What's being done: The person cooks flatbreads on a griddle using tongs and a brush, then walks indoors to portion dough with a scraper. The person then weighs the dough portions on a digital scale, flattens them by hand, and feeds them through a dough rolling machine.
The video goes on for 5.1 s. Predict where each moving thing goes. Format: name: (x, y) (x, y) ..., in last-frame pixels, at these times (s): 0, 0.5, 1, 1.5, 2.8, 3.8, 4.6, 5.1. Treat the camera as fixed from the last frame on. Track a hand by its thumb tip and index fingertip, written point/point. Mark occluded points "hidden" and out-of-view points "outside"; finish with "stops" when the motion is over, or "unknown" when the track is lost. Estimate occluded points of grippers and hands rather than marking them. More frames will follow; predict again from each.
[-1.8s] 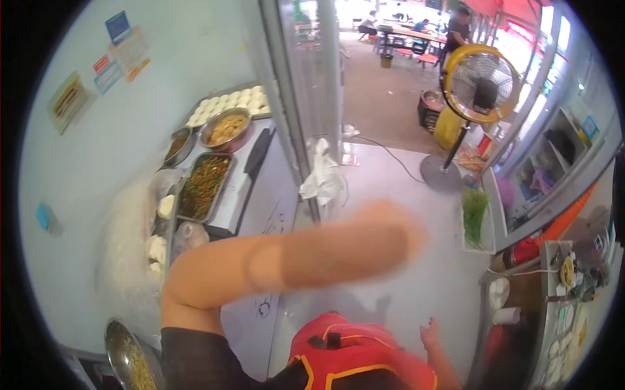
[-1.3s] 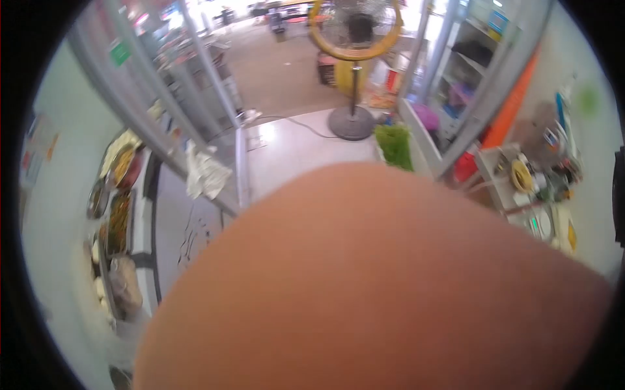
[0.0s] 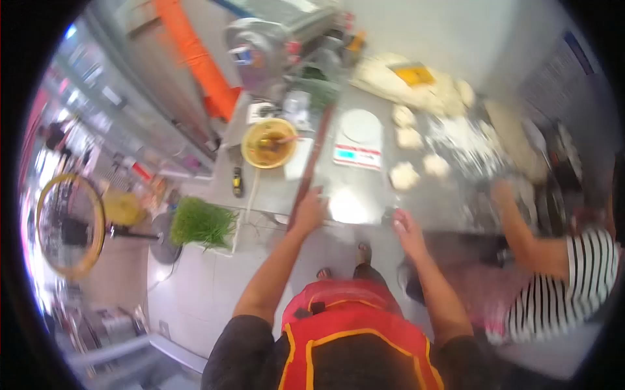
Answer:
white digital kitchen scale: (358, 139) (358, 139) (362, 164) (332, 273) hidden hidden hidden hidden
dough portion: (403, 116) (403, 116) (403, 116) (403, 116) (403, 116) (403, 116) (406, 117) (426, 146)
dough portion: (403, 176) (403, 176) (403, 176) (403, 176) (403, 176) (386, 151) (398, 136) (398, 136)
left hand: (329, 203)/(323, 194) (335, 162)/(327, 155) (338, 184)/(334, 181) (278, 311)/(276, 310) (333, 264)/(333, 264) (379, 160)/(379, 143) (411, 122)/(410, 106) (430, 132)/(420, 129)
right hand: (398, 225)/(402, 213) (373, 146)/(374, 145) (390, 176)/(385, 170) (355, 280)/(350, 273) (349, 247)/(344, 245) (419, 164)/(427, 144) (429, 133)/(440, 126) (440, 136)/(439, 130)

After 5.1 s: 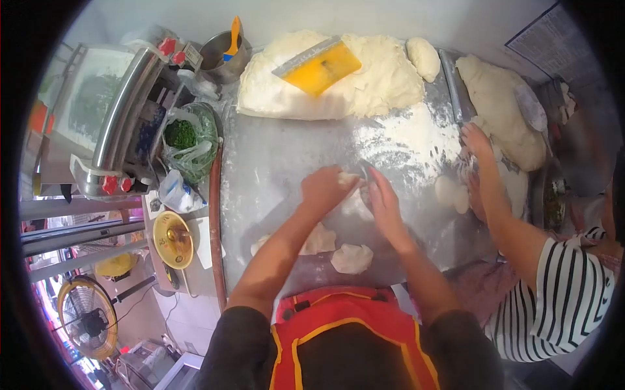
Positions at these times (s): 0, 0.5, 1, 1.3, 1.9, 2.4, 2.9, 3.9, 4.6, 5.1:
dough portion: (352, 192) (349, 181) (344, 179) (340, 166) (338, 162) (252, 170) stops
dough portion: (318, 240) (318, 240) (318, 240) (318, 240) (318, 240) (318, 240) (318, 240) (318, 240) (308, 234) (331, 216)
dough portion: (352, 258) (352, 258) (352, 258) (352, 258) (352, 258) (347, 259) (366, 204) (361, 165) (294, 144) (294, 144)
left hand: (350, 181)/(337, 171) (351, 175)/(347, 156) (333, 179)/(326, 164) (326, 189)/(325, 171) (339, 161)/(337, 140) (290, 193)/(282, 172) (367, 200)/(364, 182) (306, 236)/(301, 218) (311, 236)/(304, 222) (331, 215)/(323, 196)
right hand: (367, 188)/(367, 171) (350, 173)/(353, 156) (357, 180)/(362, 163) (360, 186)/(360, 170) (337, 158)/(346, 138) (360, 266)/(359, 245) (366, 205)/(371, 186) (373, 179)/(374, 164) (394, 159)/(410, 146) (336, 209)/(335, 188)

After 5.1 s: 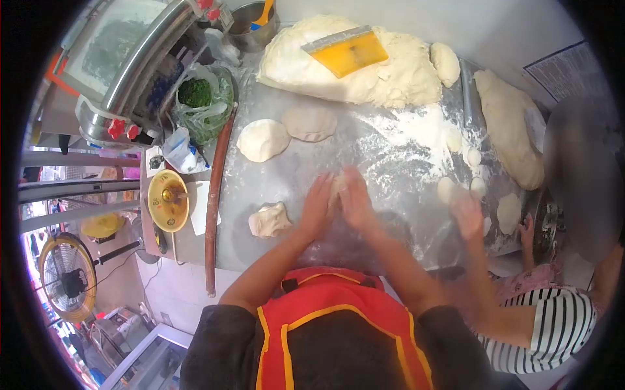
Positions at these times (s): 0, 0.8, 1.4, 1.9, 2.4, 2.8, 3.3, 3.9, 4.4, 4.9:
dough portion: (337, 195) (328, 182) (339, 159) (277, 177) stops
dough portion: (270, 220) (270, 220) (271, 226) (275, 223) (355, 201) (358, 173) (358, 176) (359, 163) (359, 151) (358, 193)
left hand: (337, 195)/(332, 175) (315, 173)/(311, 158) (273, 213)/(260, 191) (275, 232)/(264, 222) (345, 195)/(339, 178) (352, 178)/(352, 158) (339, 163)/(336, 152) (356, 165)/(357, 142) (336, 149)/(333, 135) (347, 180)/(344, 171)
right hand: (344, 189)/(346, 168) (341, 179)/(346, 157) (334, 178)/(345, 155) (418, 159)/(433, 152) (372, 195)/(379, 176) (354, 177)/(362, 158) (367, 168)/(375, 151) (358, 160)/(367, 140) (373, 147)/(380, 130) (370, 183)/(380, 172)

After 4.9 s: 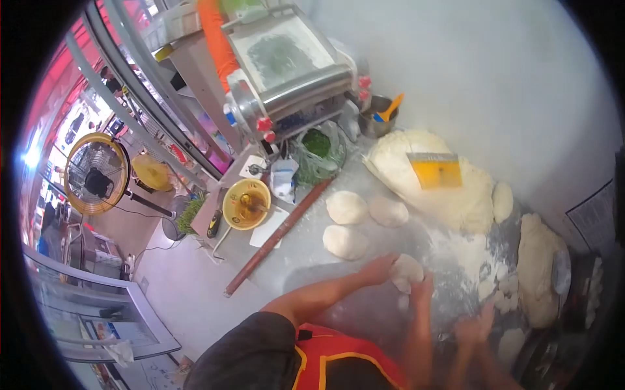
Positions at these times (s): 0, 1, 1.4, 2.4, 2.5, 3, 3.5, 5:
dough portion: (406, 273) (276, 68) (272, 69) (278, 72) (279, 72) (281, 76) (295, 97) (305, 127)
left hand: (396, 266)/(396, 260) (273, 75)/(280, 69) (272, 72)/(278, 70) (274, 76)/(279, 69) (274, 75)/(279, 68) (276, 77)/(276, 71) (277, 80)/(277, 69) (307, 183)/(315, 187)
right hand: (410, 278)/(421, 273) (237, 182)/(238, 165) (242, 174)/(253, 164) (318, 114)/(308, 121) (318, 111)/(302, 116) (309, 110)/(300, 109) (309, 121)/(308, 119) (324, 151)/(328, 143)

